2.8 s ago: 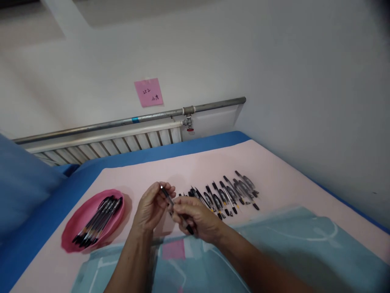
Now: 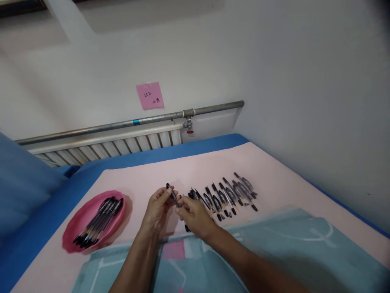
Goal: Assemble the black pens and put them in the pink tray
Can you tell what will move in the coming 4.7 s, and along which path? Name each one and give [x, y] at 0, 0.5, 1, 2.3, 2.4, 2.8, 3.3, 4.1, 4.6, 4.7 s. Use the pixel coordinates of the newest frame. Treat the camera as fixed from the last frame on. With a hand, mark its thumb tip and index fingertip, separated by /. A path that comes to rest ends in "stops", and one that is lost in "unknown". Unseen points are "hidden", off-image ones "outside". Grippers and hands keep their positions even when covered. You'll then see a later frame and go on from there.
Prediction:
black pen with clear barrel: [179, 207] [104, 194] hidden hidden hidden hidden hidden hidden hidden hidden
black and clear pen cap: [170, 189] [110, 183] hidden hidden hidden hidden hidden hidden hidden hidden
black pen with clear barrel: [181, 200] [181, 200] [181, 200] [192, 195] [193, 194] [192, 194] [187, 199] [181, 209] stops
thin black ink refill: hidden hidden [187, 212] [187, 211] [187, 211] [179, 209] [160, 191] [151, 187] stops
left hand: [172, 189]/[172, 188] [115, 186]/[112, 179] [138, 192]/[137, 189] [189, 207]/[186, 205] [188, 212]/[184, 209] [180, 212]/[178, 210] [164, 196]/[163, 197] [157, 188]/[157, 186] stops
right hand: [178, 209]/[178, 211] [179, 203]/[178, 205] [191, 191]/[188, 194] [193, 197]/[191, 196] [193, 195]/[191, 194] [193, 195]/[191, 195] [188, 201]/[186, 201] [182, 212]/[178, 210] [185, 211]/[181, 209] [185, 211]/[180, 208]

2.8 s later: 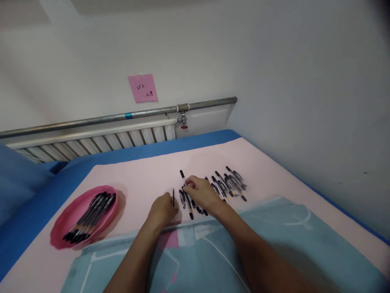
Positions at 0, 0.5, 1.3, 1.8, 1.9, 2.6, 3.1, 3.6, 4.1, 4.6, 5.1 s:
black pen with clear barrel: [186, 186] [181, 191] [175, 201] stops
thin black ink refill: [174, 201] [155, 184] [146, 180] stops
left hand: [174, 204]/[173, 203] [159, 189]/[158, 190] [152, 181]/[151, 179] stops
right hand: [187, 187]/[185, 187] [182, 193]/[180, 193] [177, 203]/[172, 202] stops

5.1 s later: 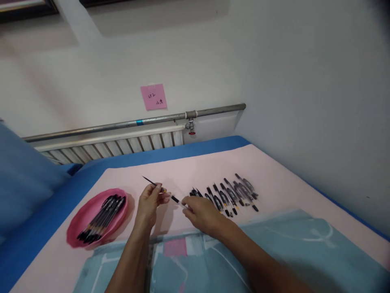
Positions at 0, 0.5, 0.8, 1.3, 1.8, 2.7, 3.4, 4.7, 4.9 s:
black pen with clear barrel: [185, 207] [185, 207] [185, 206] [196, 191] [195, 192] [194, 193] [181, 209] stops
thin black ink refill: [156, 186] [156, 185] [164, 187] hidden hidden hidden hidden hidden hidden
left hand: [162, 184]/[161, 187] [162, 184]/[161, 186] [169, 188]/[170, 189] [185, 207]/[185, 208] [192, 210]/[192, 211] [183, 204]/[181, 210] [166, 187]/[166, 186] [172, 187]/[174, 188] [171, 185]/[175, 186]
right hand: [187, 209]/[182, 206] [187, 208]/[182, 205] [186, 208]/[181, 205] [194, 189]/[191, 187] [194, 191]/[190, 189] [193, 193]/[189, 191] [182, 211]/[178, 211] stops

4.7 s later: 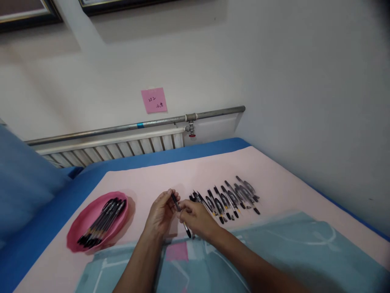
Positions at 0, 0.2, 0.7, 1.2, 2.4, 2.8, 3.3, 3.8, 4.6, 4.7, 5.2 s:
black pen with clear barrel: [182, 214] [182, 214] [182, 215] [182, 216] [182, 215] [182, 215] [183, 216] [197, 192] [185, 213] [183, 215] [182, 214]
small silver pen tip: [172, 191] [171, 191] [171, 192] hidden hidden hidden hidden [191, 171] [172, 191] [170, 195] hidden
left hand: [173, 190]/[174, 191] [171, 188]/[176, 189] [170, 188]/[176, 190] [172, 190]/[175, 193] [174, 191]/[175, 196] [174, 191]/[175, 196] [173, 190]/[176, 191] [187, 200]/[185, 205] [166, 192]/[166, 191] [164, 191]/[164, 190] [168, 192]/[168, 192]
right hand: [181, 214]/[179, 215] [181, 213]/[179, 214] [181, 214]/[179, 216] [181, 214]/[179, 215] [181, 214]/[179, 215] [181, 214]/[180, 215] [182, 212]/[182, 211] [195, 189]/[195, 190] [183, 210]/[181, 210] [181, 215]/[180, 216] [182, 216]/[181, 218]

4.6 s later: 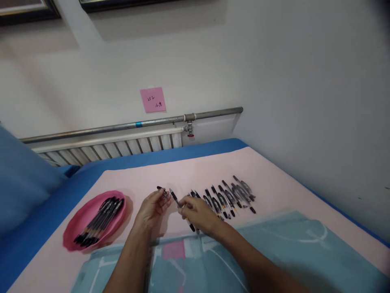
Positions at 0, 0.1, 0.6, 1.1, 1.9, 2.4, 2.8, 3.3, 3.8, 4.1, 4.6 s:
black pen with clear barrel: [183, 212] [181, 214] [180, 213] [181, 211] [181, 211] [110, 197] [96, 211] stops
black and clear pen cap: [161, 190] [160, 189] [164, 191] [170, 191] [174, 190] [113, 181] [109, 196] stops
black pen with clear barrel: [194, 213] [194, 213] [194, 213] [194, 213] [194, 213] [194, 213] [194, 213] [193, 210] [190, 203] [188, 198] [193, 195]
left hand: [164, 191]/[164, 190] [162, 190]/[162, 189] [166, 191]/[166, 191] [175, 192]/[173, 195] [178, 193]/[177, 198] [118, 186]/[118, 183] [120, 197]/[114, 194] [194, 214]/[191, 216] unknown
right hand: [181, 209]/[179, 209] [179, 213]/[178, 214] [180, 215]/[179, 217] [180, 210]/[180, 212] [180, 211]/[181, 211] [187, 196]/[185, 198] [204, 182]/[202, 184] [211, 182]/[207, 184] [201, 190]/[198, 194] [187, 198]/[190, 207] [191, 194]/[195, 201]

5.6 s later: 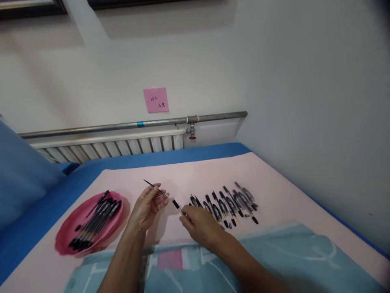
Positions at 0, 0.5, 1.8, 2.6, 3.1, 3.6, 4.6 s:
black pen with clear barrel: [185, 215] [184, 215] [202, 196] [203, 198] [202, 199] [205, 196] [182, 217]
small silver pen tip: hidden hidden hidden hidden hidden [181, 202] [169, 187]
left hand: [159, 187]/[159, 184] [162, 188]/[160, 186] [191, 212]/[196, 214] [195, 222]/[200, 224] [187, 210]/[188, 212] [176, 201]/[176, 201] [166, 190]/[167, 186]
right hand: [184, 216]/[186, 221] [183, 217]/[186, 222] [199, 193]/[199, 198] [199, 194]/[199, 199] [198, 196]/[198, 201] [201, 193]/[201, 197] [181, 215]/[182, 220]

